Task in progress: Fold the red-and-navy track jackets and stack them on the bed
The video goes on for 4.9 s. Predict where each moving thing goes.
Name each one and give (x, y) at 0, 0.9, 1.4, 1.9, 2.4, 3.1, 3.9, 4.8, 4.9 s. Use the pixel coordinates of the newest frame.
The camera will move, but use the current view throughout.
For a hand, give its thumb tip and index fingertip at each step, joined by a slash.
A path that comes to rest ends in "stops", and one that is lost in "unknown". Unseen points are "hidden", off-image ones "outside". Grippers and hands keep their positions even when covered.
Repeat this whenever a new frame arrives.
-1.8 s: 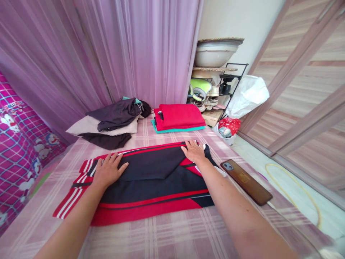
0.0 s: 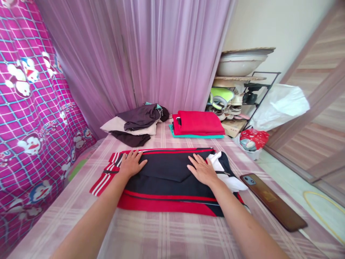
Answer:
red-and-navy track jacket: (166, 178) (166, 178) (166, 178) (168, 181) (168, 181) (165, 186) (162, 182) stops
left hand: (146, 160)/(142, 152) (141, 172)/(141, 164) (133, 175)/(136, 170) (100, 180)/(101, 178) (105, 176)/(103, 177) (99, 176)/(102, 174) (119, 170)/(120, 162) (133, 172)/(132, 162) (133, 172)/(132, 162)
right hand: (188, 165)/(188, 157) (189, 165)/(190, 158) (196, 175)/(196, 167) (197, 176)/(197, 168) (197, 176)/(197, 169) (197, 176)/(197, 169) (197, 175)/(198, 167) (191, 168)/(192, 161) (191, 169)/(193, 161)

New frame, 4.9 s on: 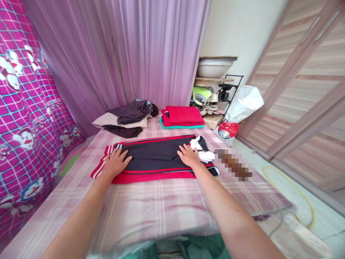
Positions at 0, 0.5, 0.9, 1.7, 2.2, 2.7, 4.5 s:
left hand: (129, 157)/(127, 150) (130, 157)/(127, 151) (130, 157)/(128, 151) (130, 157)/(127, 150) (130, 157)/(127, 151) (129, 158)/(127, 151) (125, 149)/(124, 146)

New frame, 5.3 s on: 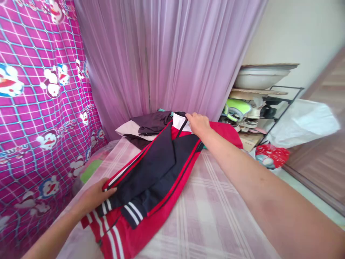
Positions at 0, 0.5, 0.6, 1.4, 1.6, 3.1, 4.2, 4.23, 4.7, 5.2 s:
red-and-navy track jacket: (154, 176) (149, 183) (149, 184) (171, 188) (171, 188) (175, 181) (175, 181) (176, 184) (177, 193) (178, 194)
left hand: (116, 186)/(113, 184) (118, 185)/(118, 190) (121, 186)/(119, 189) (145, 203)/(141, 193) (134, 209)/(143, 195) (153, 176)/(148, 173) (140, 200)/(140, 189) (140, 200)/(139, 188) (145, 161)/(142, 154) (167, 167)/(166, 160)
right hand: (191, 123)/(187, 117) (186, 172)/(190, 182) (179, 178)/(183, 187) (210, 198)/(200, 182) (211, 224)/(193, 216) (208, 183)/(207, 176) (215, 206)/(204, 191) (217, 205)/(206, 191) (210, 166)/(207, 162) (187, 164)/(185, 154)

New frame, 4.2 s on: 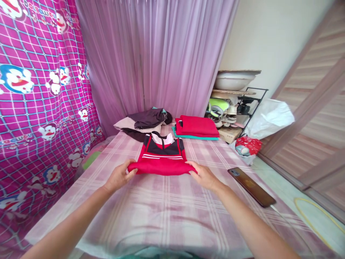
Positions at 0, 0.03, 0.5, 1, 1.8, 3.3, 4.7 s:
red-and-navy track jacket: (162, 157) (162, 158) (164, 165) (164, 165) (164, 165) (174, 159) (177, 162)
left hand: (136, 170)/(136, 165) (136, 169)/(135, 163) (140, 143)/(137, 140) (157, 150)/(157, 146) (146, 159)/(145, 154) (152, 156)/(151, 150) (164, 167)/(163, 157)
right hand: (190, 172)/(184, 164) (191, 170)/(185, 163) (189, 147)/(187, 145) (172, 146)/(171, 140) (176, 159)/(176, 153) (197, 158)/(196, 158) (201, 152)/(201, 145)

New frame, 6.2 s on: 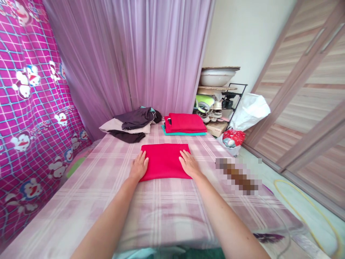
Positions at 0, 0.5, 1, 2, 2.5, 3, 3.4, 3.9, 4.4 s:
red-and-navy track jacket: (165, 161) (165, 161) (167, 162) (167, 164) (165, 162) (165, 161) (165, 160) (168, 145) (186, 109)
left hand: (146, 158)/(146, 152) (143, 163)/(143, 158) (146, 145)/(145, 144) (154, 148)/(152, 142) (144, 156)/(143, 152) (145, 161)/(139, 165) (146, 160)/(143, 162) (154, 139)/(154, 137) (171, 107)/(168, 106)
right hand: (180, 157)/(180, 151) (192, 160)/(188, 157) (186, 143)/(185, 144) (179, 143)/(180, 137) (190, 157)/(189, 156) (189, 163)/(190, 166) (189, 161)/(189, 163) (191, 141)/(189, 140) (206, 106)/(207, 105)

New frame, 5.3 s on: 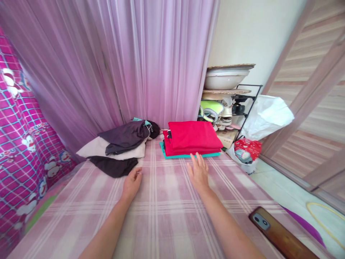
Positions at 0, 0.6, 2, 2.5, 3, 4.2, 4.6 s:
dark gray jacket with teal trim: (125, 137) (125, 136) (116, 188) (143, 188) (152, 191) (139, 208) (144, 212)
left hand: (140, 173)/(142, 169) (117, 152)/(117, 146) (172, 237)/(169, 241) (112, 222)/(115, 203) (93, 205)/(96, 202) (100, 188)/(103, 181) (117, 228)/(108, 233)
right hand: (189, 164)/(190, 155) (186, 179)/(185, 171) (173, 209)/(171, 213) (214, 191)/(212, 192) (225, 213)/(217, 197) (213, 181)/(219, 192) (206, 217)/(214, 222)

